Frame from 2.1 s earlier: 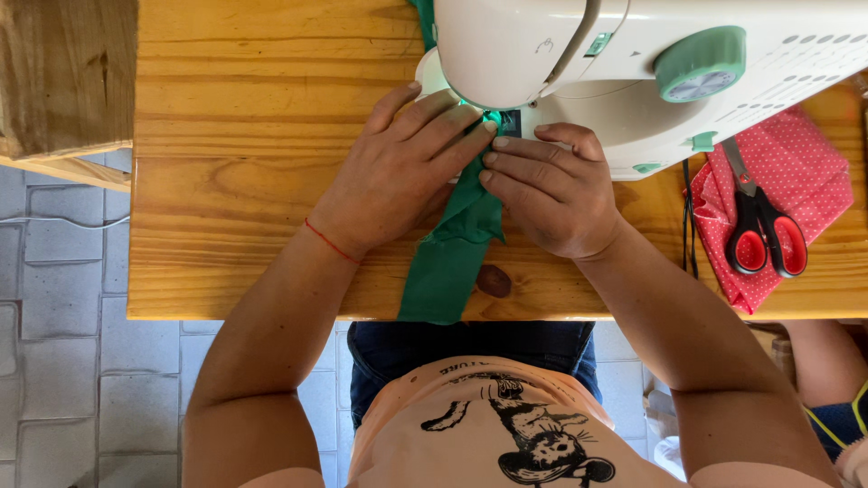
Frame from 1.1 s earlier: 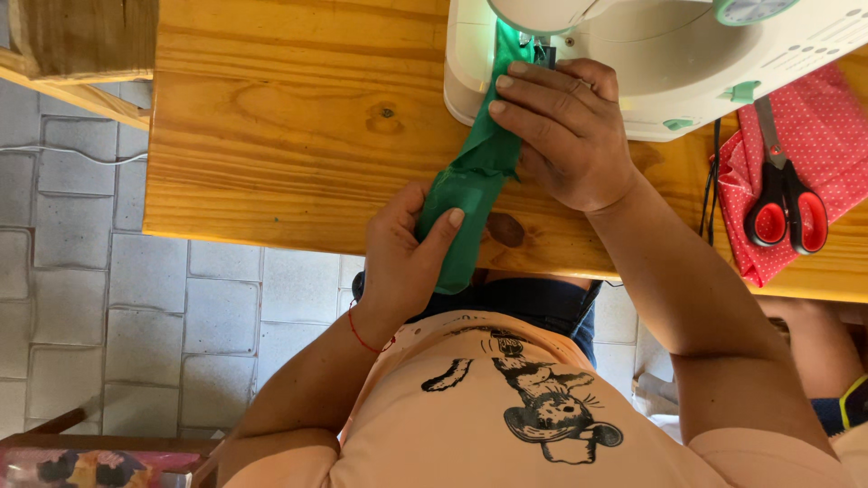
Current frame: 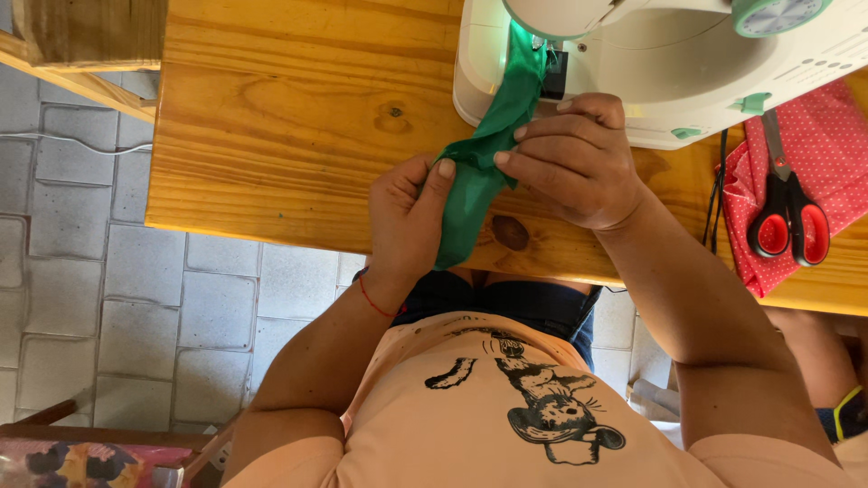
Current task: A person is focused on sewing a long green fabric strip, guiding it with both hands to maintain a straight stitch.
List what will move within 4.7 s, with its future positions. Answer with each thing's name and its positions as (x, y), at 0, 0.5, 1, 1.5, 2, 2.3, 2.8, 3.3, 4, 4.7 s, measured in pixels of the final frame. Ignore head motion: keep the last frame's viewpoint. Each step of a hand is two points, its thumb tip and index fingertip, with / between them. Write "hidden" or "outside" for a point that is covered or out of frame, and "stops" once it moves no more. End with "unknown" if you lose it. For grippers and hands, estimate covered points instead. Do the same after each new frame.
long green fabric strip: (484, 149) (479, 153) (476, 157) (471, 158) (481, 153) (485, 152) (494, 147) (503, 146) (511, 149) (511, 148)
left hand: (449, 160)/(453, 196) (454, 153)/(472, 170) (462, 162)/(467, 170) (448, 162)/(456, 166) (464, 176)/(467, 160) (468, 181)/(471, 166) (482, 179)/(485, 166) (506, 188)/(491, 172) (481, 186)/(495, 176) (494, 181)/(487, 189)
right hand: (516, 155)/(499, 158) (506, 171)/(485, 179) (498, 175)/(481, 181) (495, 182)/(480, 183) (499, 182)/(479, 182) (499, 168)/(482, 175) (505, 162)/(503, 161) (506, 168)/(508, 166) (522, 152)/(537, 140) (528, 102)/(548, 72)

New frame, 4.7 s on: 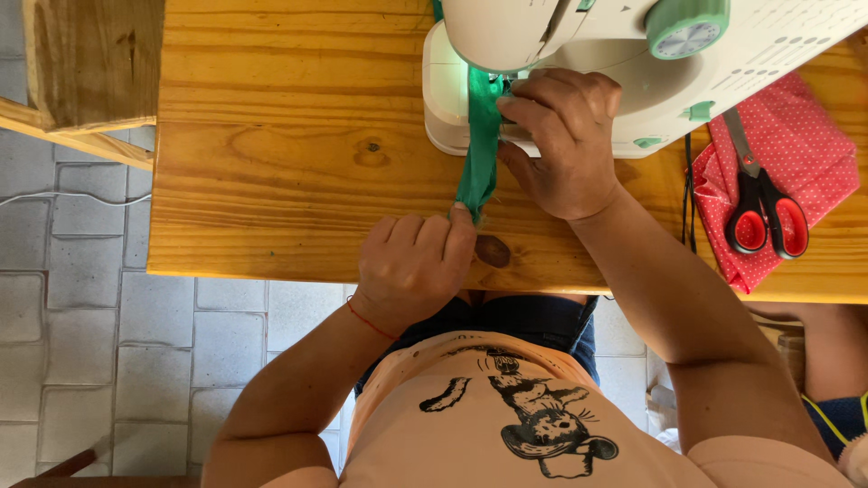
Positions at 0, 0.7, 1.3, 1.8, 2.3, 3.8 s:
left hand: (463, 209)/(458, 216) (484, 194)/(460, 161) (500, 134)/(483, 113) (490, 145)/(487, 137) (477, 153)/(474, 145) (420, 194)/(422, 145)
right hand: (492, 131)/(504, 104) (496, 145)/(494, 159) (515, 137)/(510, 150) (507, 135)/(495, 137) (500, 128)/(489, 120) (505, 149)/(480, 148)

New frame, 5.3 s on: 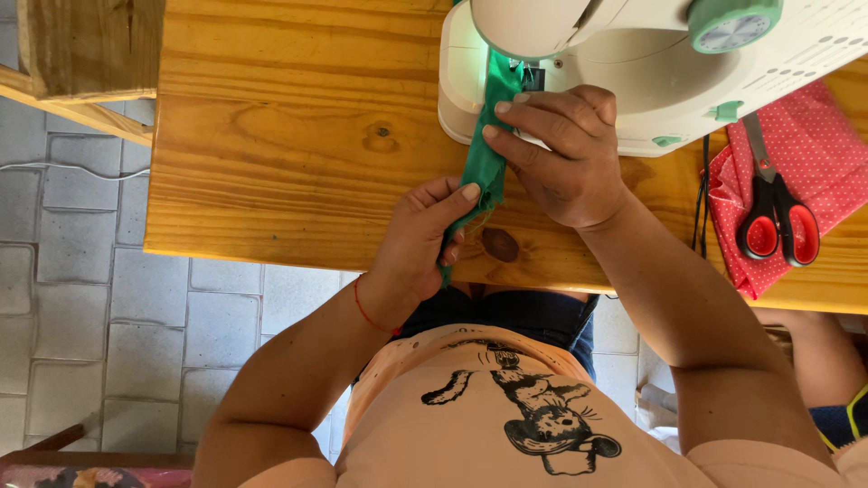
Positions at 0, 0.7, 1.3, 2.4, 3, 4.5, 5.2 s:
left hand: (476, 188)/(474, 200) (474, 189)/(476, 200) (468, 185)/(471, 203) (475, 188)/(480, 207) (434, 134)/(444, 108) (493, 145)/(496, 135) (501, 144)/(512, 121)
right hand: (515, 141)/(486, 133) (490, 164)/(482, 162) (501, 136)/(504, 103) (498, 152)/(475, 146) (503, 158)/(476, 147) (510, 155)/(480, 154) (507, 152)/(491, 155)

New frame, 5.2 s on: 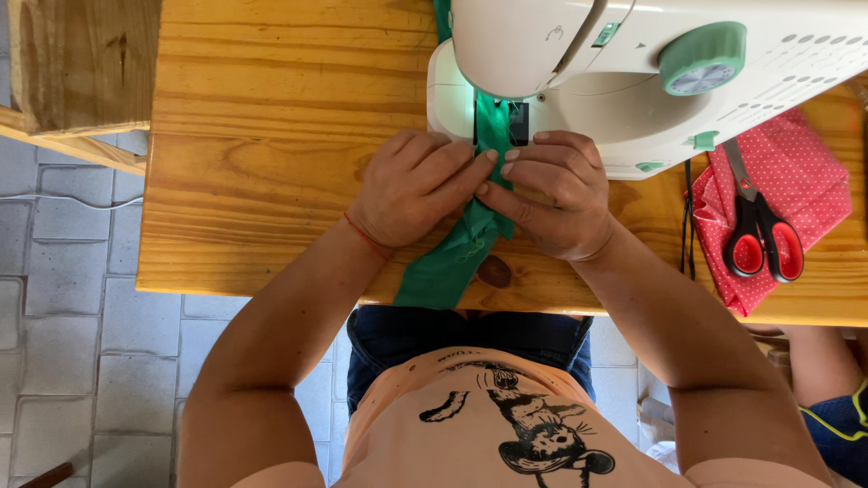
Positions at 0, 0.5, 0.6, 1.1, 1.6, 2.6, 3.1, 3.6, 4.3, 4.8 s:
long green fabric strip: (480, 221) (483, 218) (484, 218) (486, 219) (486, 214) (484, 210) (485, 209) stops
left hand: (488, 179)/(498, 157) (491, 175)/(500, 157) (487, 171)/(497, 155) (487, 150)/(500, 130) (490, 151)/(507, 127) (488, 138)/(512, 118) (486, 141)/(512, 117) (486, 139)/(507, 119) (486, 145)/(509, 114) (484, 152)/(505, 119)
right hand: (493, 187)/(478, 190) (502, 190)/(476, 190) (499, 186)/(478, 190) (502, 191)/(476, 189) (508, 188)/(477, 184) (504, 184)/(475, 175) (505, 182)/(476, 174) (499, 181)/(484, 178) stops

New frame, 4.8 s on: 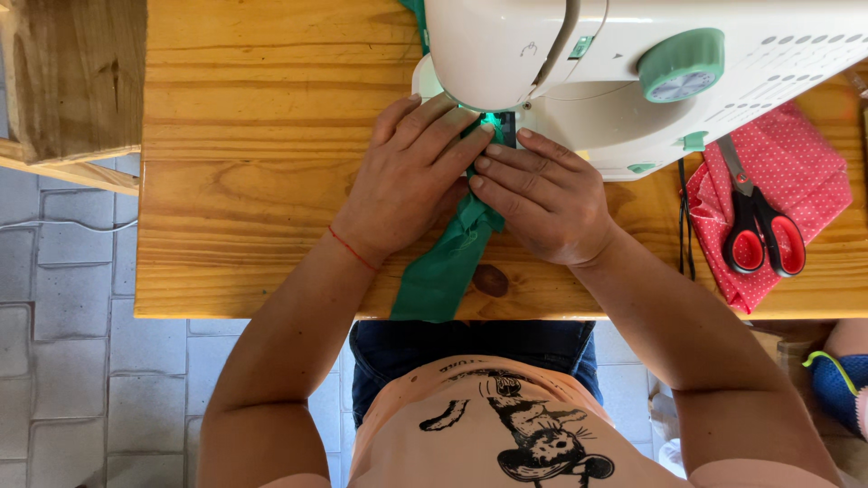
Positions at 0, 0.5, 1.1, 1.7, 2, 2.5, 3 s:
left hand: (470, 164)/(489, 131) (467, 159)/(494, 131) (461, 150)/(490, 128) (462, 151)/(500, 124) (454, 164)/(486, 129) (471, 163)/(493, 134) (466, 160)/(495, 134)

